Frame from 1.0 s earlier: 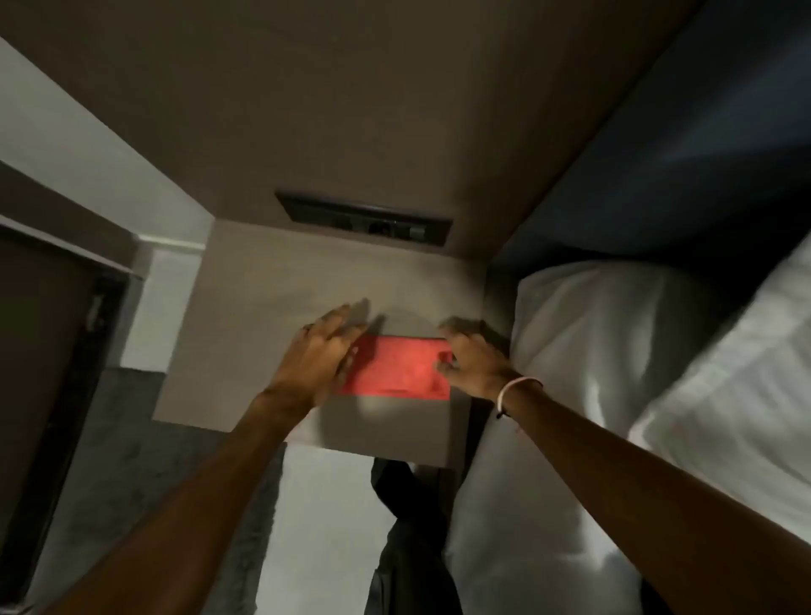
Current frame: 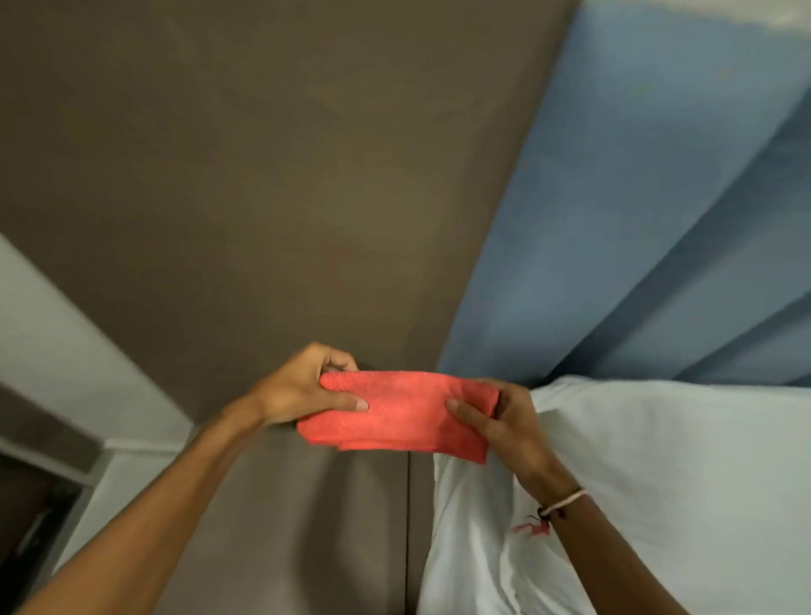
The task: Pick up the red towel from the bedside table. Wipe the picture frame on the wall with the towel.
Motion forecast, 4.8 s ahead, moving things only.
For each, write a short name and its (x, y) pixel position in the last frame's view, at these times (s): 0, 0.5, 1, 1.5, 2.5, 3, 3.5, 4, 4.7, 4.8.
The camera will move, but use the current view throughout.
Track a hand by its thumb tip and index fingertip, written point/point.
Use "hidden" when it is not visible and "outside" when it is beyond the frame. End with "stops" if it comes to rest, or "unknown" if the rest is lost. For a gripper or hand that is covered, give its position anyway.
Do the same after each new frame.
red towel: (400, 412) outside hidden hidden hidden hidden hidden hidden hidden hidden
left hand: (362, 415)/(352, 403) outside unknown
right hand: (450, 405)/(451, 394) outside unknown

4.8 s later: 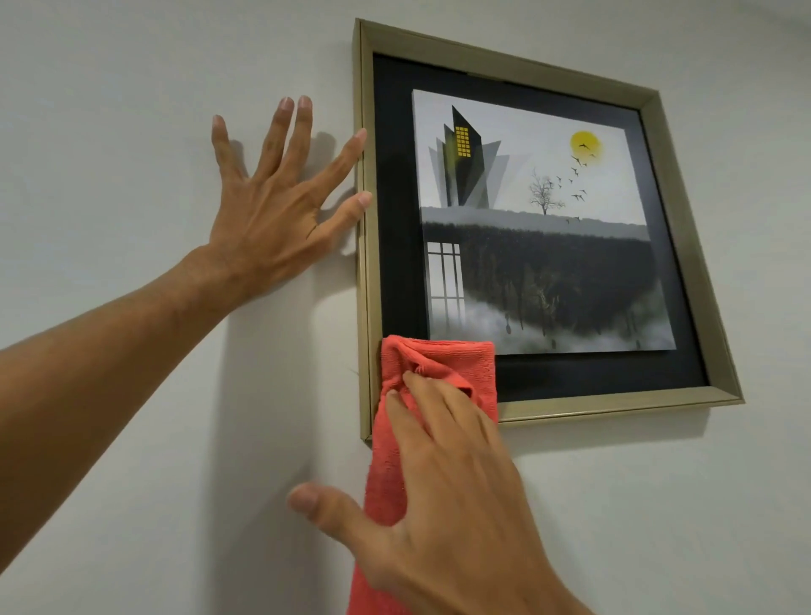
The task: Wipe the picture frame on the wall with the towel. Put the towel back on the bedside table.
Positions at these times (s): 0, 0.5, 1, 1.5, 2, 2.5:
red towel: (412, 472) (437, 489) (361, 462) outside hidden hidden
left hand: (361, 197)/(354, 121) (362, 208)/(352, 136) (375, 399)/(349, 293) outside unknown
right hand: (313, 495)/(381, 368) (400, 389)/(408, 331) (411, 339)/(442, 341) outside unknown

